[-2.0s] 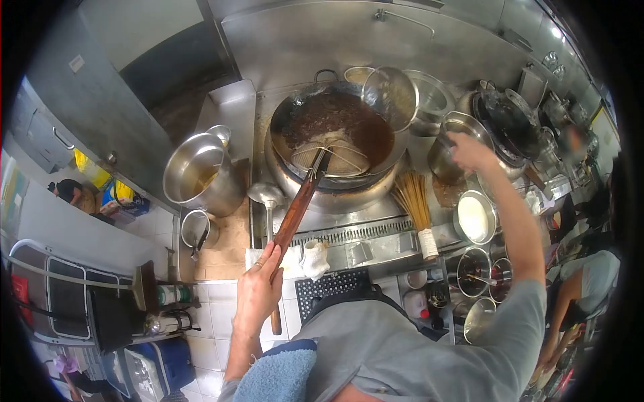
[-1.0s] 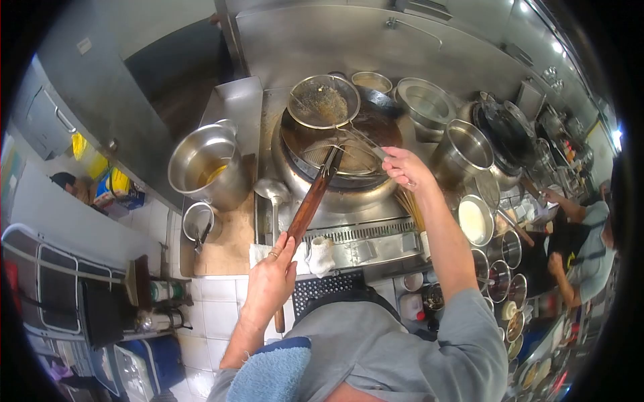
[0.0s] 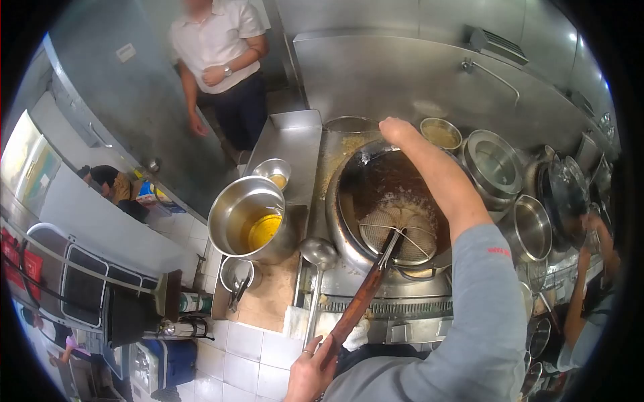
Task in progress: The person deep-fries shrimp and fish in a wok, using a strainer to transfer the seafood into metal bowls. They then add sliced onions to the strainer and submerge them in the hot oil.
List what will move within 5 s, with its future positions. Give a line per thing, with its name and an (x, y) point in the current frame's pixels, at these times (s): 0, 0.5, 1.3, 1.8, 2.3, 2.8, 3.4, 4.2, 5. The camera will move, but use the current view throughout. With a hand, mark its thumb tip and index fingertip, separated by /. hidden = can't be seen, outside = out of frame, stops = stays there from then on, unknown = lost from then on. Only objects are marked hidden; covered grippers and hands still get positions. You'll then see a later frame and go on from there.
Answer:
wooden-handled mesh strainer: (388, 249) (396, 261) hidden hidden (398, 287) (370, 280) (416, 299) (424, 297) hidden
metal-handled fine mesh sieve: (350, 128) (450, 94) (540, 211) stops
small steel bowl: hidden hidden hidden hidden outside outside (452, 166) outside hidden
sliced red onions: hidden hidden hidden hidden outside (471, 400) (438, 241) hidden hidden
left hand: (331, 358)/(329, 337) (326, 358)/(333, 336) outside outside (342, 337)/(344, 315) (334, 341)/(336, 334) (375, 380)/(379, 362) (414, 326)/(416, 325) (431, 392)/(437, 386)
right hand: (387, 130)/(386, 131) (527, 202)/(525, 176) outside unknown

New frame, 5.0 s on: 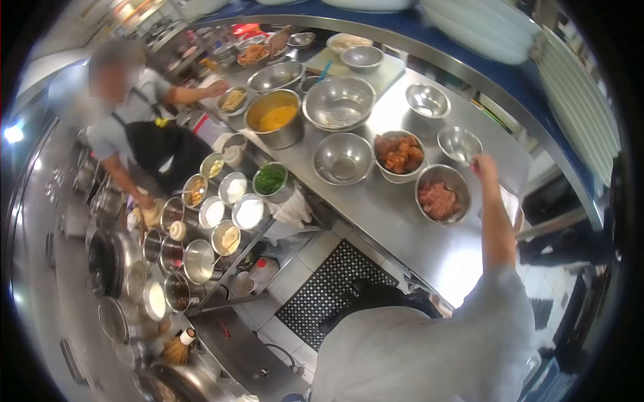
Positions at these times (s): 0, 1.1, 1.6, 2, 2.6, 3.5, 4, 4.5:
long steel ladle with wooden grip: outside outside outside outside (169, 355) outside stops
left hand: (192, 383)/(188, 380) outside outside outside outside outside stops
right hand: (475, 152)/(476, 157) (242, 355)/(241, 352) outside outside (194, 330)/(190, 328) outside outside outside

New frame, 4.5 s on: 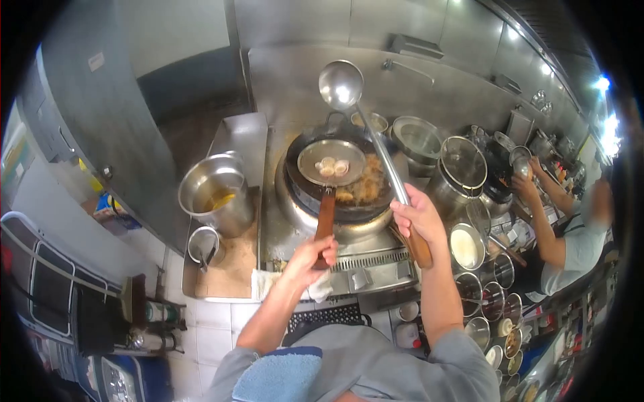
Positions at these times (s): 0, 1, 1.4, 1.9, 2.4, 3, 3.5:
wooden-handled mesh strainer: (329, 189) (351, 174) (343, 194) hidden hidden (314, 136) (345, 181)
long steel ladle with wooden grip: (382, 156) (381, 195) (401, 291) hidden hidden (280, 332) (282, 285)
sliced red onions: (332, 167) (361, 140) (437, 216) hidden hidden hidden hidden
left hand: (330, 241)/(331, 240) (342, 251)/(343, 242) (326, 252)/(322, 251) (364, 285)/(365, 283) (324, 247)/(325, 250) (287, 208)/(286, 199) (300, 221)/(314, 200)
right hand: (394, 205)/(389, 189) (390, 231)/(382, 221) (396, 354)/(387, 329) unknown

